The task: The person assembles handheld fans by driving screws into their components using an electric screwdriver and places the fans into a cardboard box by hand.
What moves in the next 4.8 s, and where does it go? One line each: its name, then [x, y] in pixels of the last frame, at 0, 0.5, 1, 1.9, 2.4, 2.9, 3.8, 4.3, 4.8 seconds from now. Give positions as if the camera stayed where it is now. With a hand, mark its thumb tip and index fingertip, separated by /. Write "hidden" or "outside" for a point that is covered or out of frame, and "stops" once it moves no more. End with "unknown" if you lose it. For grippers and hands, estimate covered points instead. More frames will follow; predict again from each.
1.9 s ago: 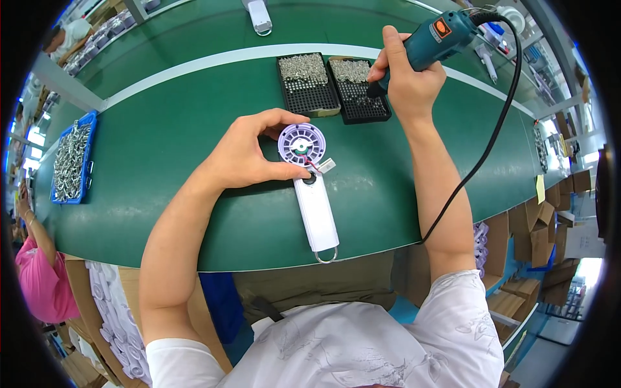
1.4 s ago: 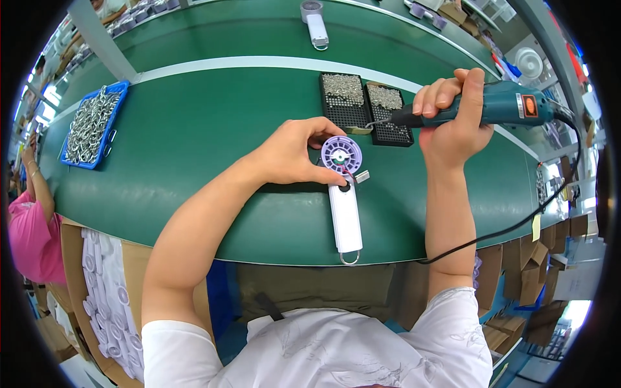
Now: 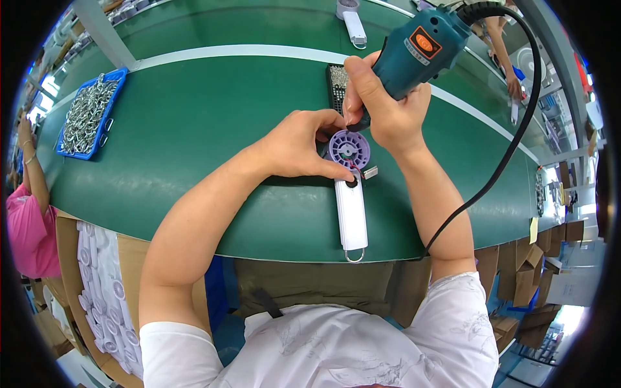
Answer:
teal electric screwdriver: [408, 62] [462, 68] [418, 55] [362, 29] [407, 39] [484, 114] [468, 121] [449, 98] [519, 170]
right hand: [347, 65]/[351, 79] [442, 41]/[431, 41] [388, 36]/[380, 42] [323, 37]/[330, 44] [376, 23]/[373, 32] [492, 86]/[462, 73] [461, 104]/[432, 96] [390, 100]/[393, 109] [451, 159]/[441, 127]

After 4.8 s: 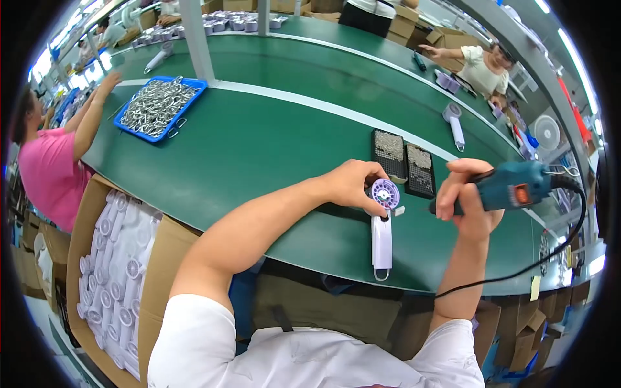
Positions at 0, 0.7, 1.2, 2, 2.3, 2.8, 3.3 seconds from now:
teal electric screwdriver: [495, 190] [415, 237] [488, 208] [466, 138] [469, 134] [492, 143] [366, 230]
white and lilac handheld fan: [382, 225] [420, 216] [493, 200] [488, 206] stops
white and lilac handheld fan: [455, 124] [455, 124] [455, 124] [472, 132] [474, 130] [476, 136] [360, 199]
left hand: [380, 215]/[385, 184] [378, 202]/[383, 169] [375, 183]/[374, 163] [372, 177]/[365, 169] [373, 174]/[364, 168] [377, 172]/[369, 158] [335, 197]/[365, 162]
right hand: [450, 186]/[445, 167] [415, 252]/[430, 244] [483, 216]/[493, 220] [472, 150]/[477, 144] [476, 147]/[479, 143] [484, 158]/[487, 157] [373, 243]/[386, 209]

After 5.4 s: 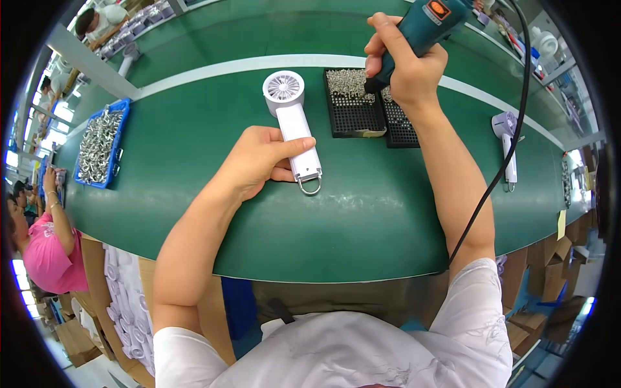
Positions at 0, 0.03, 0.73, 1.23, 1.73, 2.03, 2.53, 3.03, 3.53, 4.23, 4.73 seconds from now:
teal electric screwdriver: [417, 34] [416, 37] [411, 38] [413, 35] [427, 59] [396, 88] [387, 84] [374, 77] [478, 52] [311, 107] [314, 104]
white and lilac handheld fan: [294, 126] [294, 127] [297, 129] [296, 126] [296, 124] [296, 124] [297, 124] [297, 124] [281, 116] [292, 193] [301, 197]
left hand: [313, 138]/[306, 147] [313, 139]/[307, 148] [317, 142]/[310, 151] [315, 142]/[309, 145] [315, 140]/[311, 143] [317, 140]/[314, 145] [317, 140]/[314, 146] [316, 140]/[312, 145] [303, 144]/[283, 140] [303, 220]/[272, 201] [300, 184]/[299, 131]
right hand: [378, 20]/[373, 24] [378, 21]/[373, 24] [372, 29]/[371, 36] [373, 25]/[375, 32] [411, 26]/[364, 25] [342, 84]/[316, 86] [333, 86]/[315, 91] [303, 92]/[305, 106] [433, 19]/[384, 18] [309, 139]/[319, 136] [309, 141]/[321, 137]

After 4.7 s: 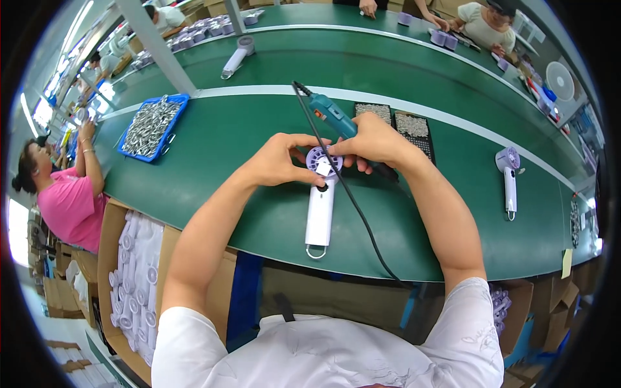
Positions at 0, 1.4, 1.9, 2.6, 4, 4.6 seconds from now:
teal electric screwdriver: [342, 124] [419, 76] [408, 74] [415, 80] [404, 88] [409, 92]
white and lilac handheld fan: [321, 197] [344, 199] stops
left hand: [323, 184]/[327, 145] [342, 188]/[351, 166] [342, 188]/[352, 161] [347, 186]/[345, 132] [348, 187]/[348, 143] [337, 168]/[338, 157]
right hand: [334, 152]/[344, 151] [393, 63]/[393, 68] [379, 66]/[382, 74] [394, 49]/[380, 58] [398, 61]/[371, 65] [402, 66]/[372, 67]

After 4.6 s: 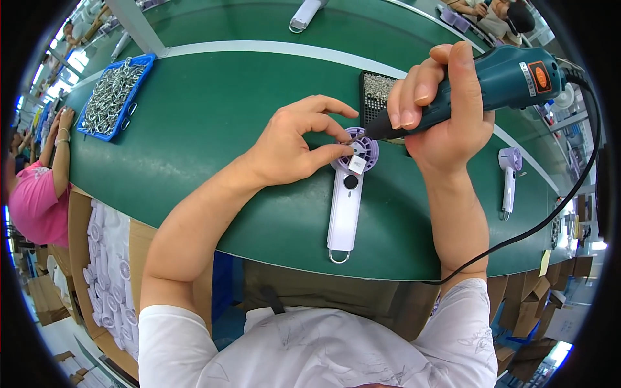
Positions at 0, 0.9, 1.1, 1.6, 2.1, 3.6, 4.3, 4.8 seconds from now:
teal electric screwdriver: [474, 91] [475, 98] [475, 100] [468, 90] [453, 88] [511, 126] [505, 125] [496, 113]
left hand: [342, 154]/[345, 140] [343, 148]/[350, 139] [343, 154]/[353, 137] [347, 178]/[357, 125] stops
right hand: [470, 56]/[431, 44] [458, 60]/[430, 54] [450, 64]/[426, 60] [441, 59]/[409, 50] [401, 62]/[382, 60] [496, 99]/[488, 101] [490, 97]/[481, 98] [470, 91]/[464, 98]

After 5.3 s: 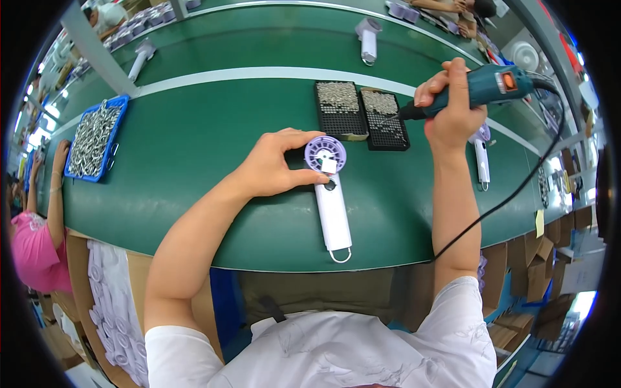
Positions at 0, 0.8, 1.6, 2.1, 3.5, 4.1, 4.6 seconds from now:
teal electric screwdriver: [474, 90] [407, 76] [363, 61] [422, 56] [393, 53] [418, 63] [402, 68]
right hand: [452, 62]/[443, 65] [368, 59]/[354, 55] [308, 74]/[313, 79] [397, 37]/[393, 42] [357, 44]/[357, 51] [386, 31]/[373, 46] [361, 57]/[352, 65]

